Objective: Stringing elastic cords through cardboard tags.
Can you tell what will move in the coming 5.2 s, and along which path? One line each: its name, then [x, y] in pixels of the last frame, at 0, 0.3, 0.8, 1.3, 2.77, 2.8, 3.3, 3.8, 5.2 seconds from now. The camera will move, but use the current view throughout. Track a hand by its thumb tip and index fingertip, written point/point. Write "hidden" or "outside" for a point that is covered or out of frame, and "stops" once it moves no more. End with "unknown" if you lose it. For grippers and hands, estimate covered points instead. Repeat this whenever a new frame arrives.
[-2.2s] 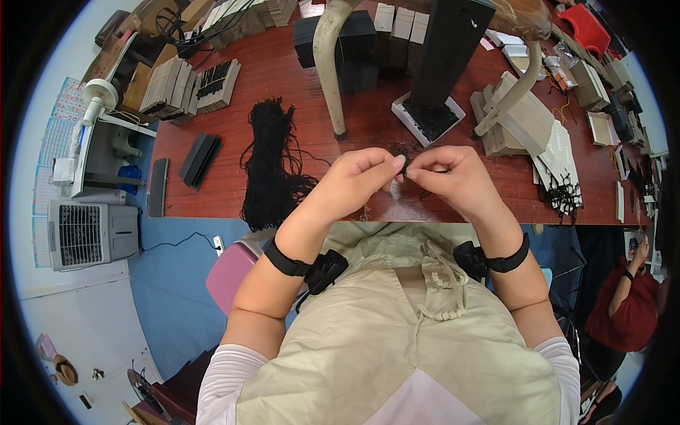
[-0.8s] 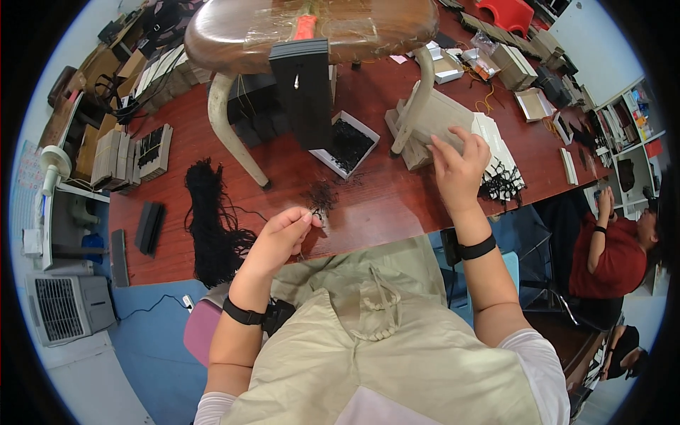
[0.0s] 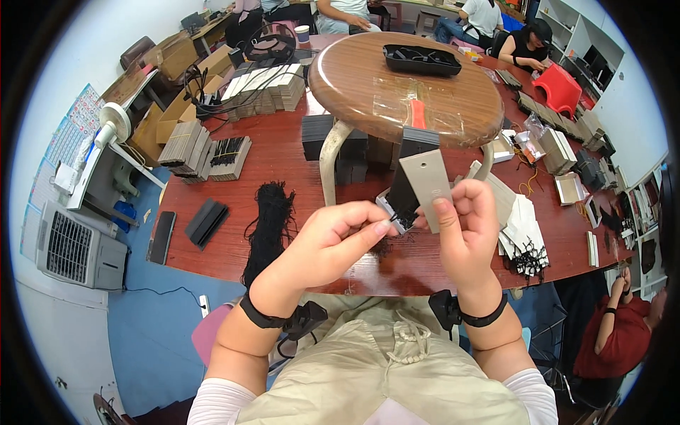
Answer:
black elastic cord: [397, 221] [419, 178] [403, 170] [404, 176] [382, 211] [382, 212] [416, 229] [379, 219] hidden
gray cardboard tag: [429, 188] [424, 182] [428, 177] [437, 180] [383, 225] [388, 225] [379, 234] [366, 250] [389, 266]
black cardboard tag: hidden hidden [405, 181] [412, 183] [393, 217] [395, 217] [395, 218] hidden hidden
left hand: [386, 227]/[393, 228] [403, 198]/[413, 201] [386, 185]/[388, 192] [386, 194]/[389, 205] [373, 221]/[378, 231] [372, 223]/[377, 232] [354, 221]/[361, 214] [370, 228]/[363, 205] [377, 272]/[381, 242]
right hand: [433, 201]/[441, 196] [431, 195]/[440, 192] [398, 197]/[435, 175] [433, 193]/[458, 186] [429, 180]/[421, 185] [432, 181]/[423, 187] [458, 213]/[429, 183] [384, 225]/[375, 217] [407, 269]/[416, 275]

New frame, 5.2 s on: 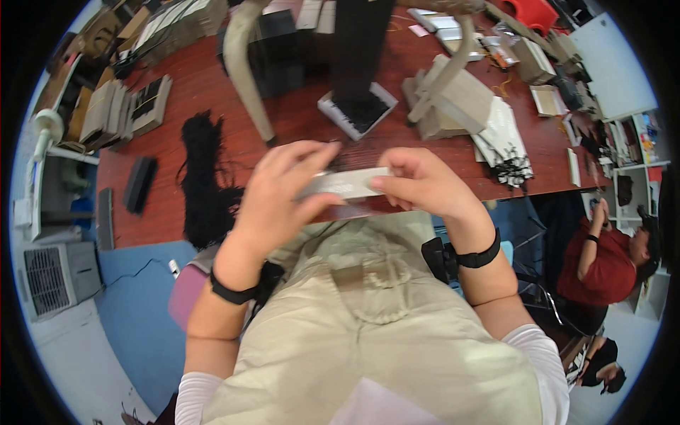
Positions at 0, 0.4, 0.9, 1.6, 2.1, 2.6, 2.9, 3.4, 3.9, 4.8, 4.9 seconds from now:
black elastic cord: hidden [238, 159] [251, 155] [347, 146] [343, 153] [342, 166] [344, 167] [336, 156] [328, 146] [336, 160] [335, 163]
gray cardboard tag: [348, 184] [527, 129] [505, 127] stops
left hand: [334, 193]/[334, 153] [281, 188]/[280, 176] [298, 172]/[296, 170] [279, 173]/[283, 165] [258, 205]/[267, 196] [344, 185]/[348, 180] [344, 190]/[346, 185] [327, 146]/[338, 115] [324, 160]/[325, 157] [316, 163]/[318, 162] [318, 163]/[319, 163]
right hand: [373, 185]/[387, 192] [543, 152]/[534, 153] [376, 176]/[373, 161] [443, 118]/[435, 117] [449, 119]/[441, 118] [358, 157]/[346, 152] [355, 155]/[343, 154] [340, 151]/[334, 149] [338, 141]/[333, 139] [361, 154]/[363, 150] [358, 151]/[362, 152]

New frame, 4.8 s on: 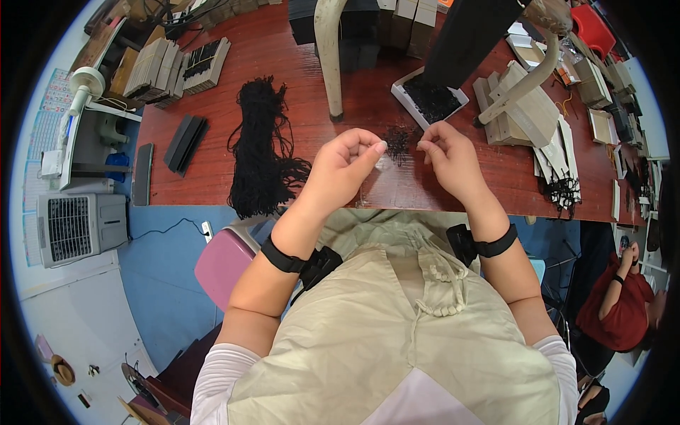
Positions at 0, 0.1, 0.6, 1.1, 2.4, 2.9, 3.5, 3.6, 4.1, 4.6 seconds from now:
black elastic cord: [402, 149] [402, 151] [406, 150] [405, 153] [407, 148] [392, 166] [419, 149] [418, 148] [411, 155] [409, 153]
left hand: [381, 148]/[383, 148] [383, 149]/[384, 149] [387, 156]/[390, 153] [389, 163]/[391, 157] [397, 161]/[401, 160] [390, 174]/[385, 175] [398, 158]/[395, 150] [402, 159]/[402, 157] [407, 158]/[407, 165] [403, 162]/[405, 165]
right hand: [424, 146]/[426, 142] [423, 143]/[426, 144] [427, 146]/[418, 138] [433, 136]/[425, 136] [414, 151]/[408, 148] [415, 170]/[403, 152] [415, 160]/[418, 155] [410, 159]/[416, 157] [411, 167]/[413, 160] [407, 165]/[409, 157]

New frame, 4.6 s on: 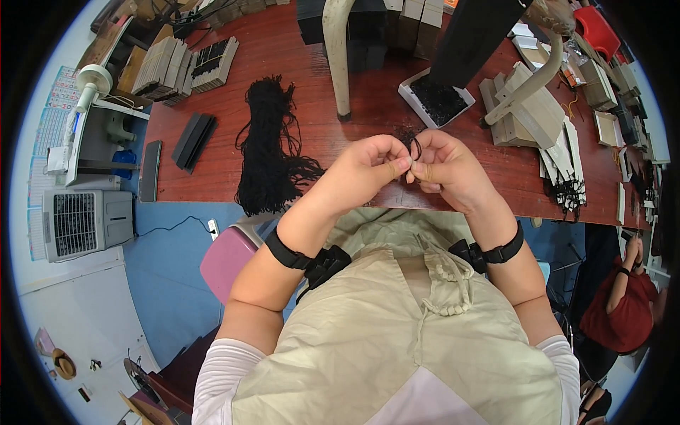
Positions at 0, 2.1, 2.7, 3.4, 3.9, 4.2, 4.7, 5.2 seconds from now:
black elastic cord: [415, 152] [422, 142] [415, 155] [415, 164] [415, 162] [419, 158] [428, 166] [399, 157]
left hand: [409, 160]/[412, 163] [404, 155]/[410, 155] [395, 162]/[401, 156] [402, 166]/[403, 166] [408, 166]/[408, 177] [396, 166]/[391, 174] [411, 176]/[412, 183] [392, 157]/[402, 159]
right hand: [414, 163]/[415, 156] [421, 154]/[427, 151] [430, 160]/[417, 126] [424, 165]/[420, 163] [423, 162]/[420, 162] [444, 156]/[444, 160] [481, 150]/[487, 149] [523, 131]/[530, 113]

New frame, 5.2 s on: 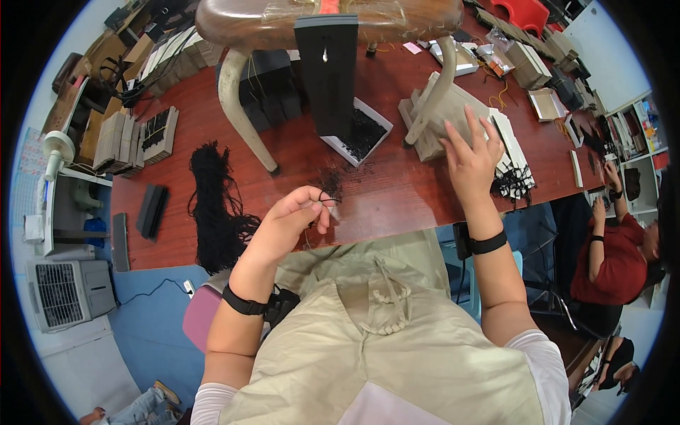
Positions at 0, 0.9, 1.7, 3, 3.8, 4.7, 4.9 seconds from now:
black elastic cord: [326, 201] [352, 106] [301, 113] [326, 104] [310, 153] [342, 127] [354, 121]
gray cardboard tag: hidden [356, 101] [368, 89] [381, 97] [324, 171] [315, 157] [325, 172]
black cardboard tag: hidden hidden [334, 88] [343, 128] [330, 165] [331, 170] [331, 171]
left hand: [319, 203]/[329, 201] [318, 126]/[316, 148] [301, 130]/[298, 133] [323, 166]/[322, 143] [300, 168]/[311, 172] [301, 165]/[313, 167] [290, 170]/[305, 161]
right hand: [448, 142]/[450, 122] [377, 123]/[383, 121] [359, 111]/[379, 101] [363, 145]/[373, 133] [355, 179]/[342, 138] [368, 80]/[352, 86] [436, 81]/[382, 71]

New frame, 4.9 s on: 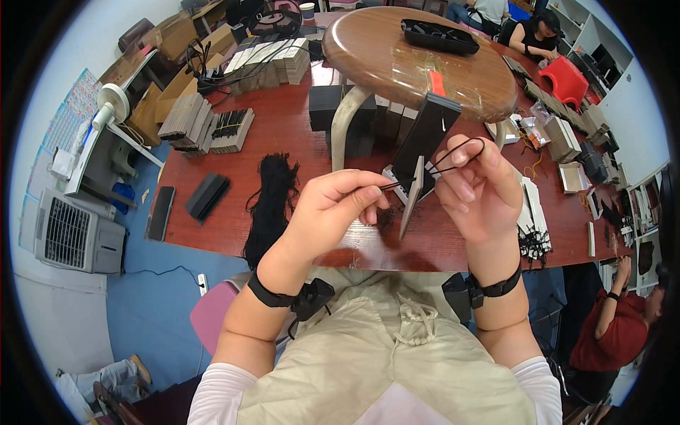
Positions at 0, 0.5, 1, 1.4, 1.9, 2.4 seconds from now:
black elastic cord: [438, 168] [430, 183] [401, 204] [394, 219] [386, 242] [400, 244]
gray cardboard tag: [411, 198] [404, 192] [385, 233] [372, 234] [374, 243] [380, 244]
black cardboard tag: [415, 198] [397, 215] [385, 226] [377, 232] [379, 241] hidden
left hand: [378, 192]/[389, 188] [368, 198]/[377, 181] [395, 252]/[394, 222] [376, 246]/[381, 221] [377, 257]/[385, 227] [380, 254]/[393, 228]
right hand: [493, 154]/[467, 143] [467, 189]/[441, 155] [396, 212]/[384, 194] [428, 207]/[414, 198] [397, 239]/[404, 247] [411, 247]/[421, 258]

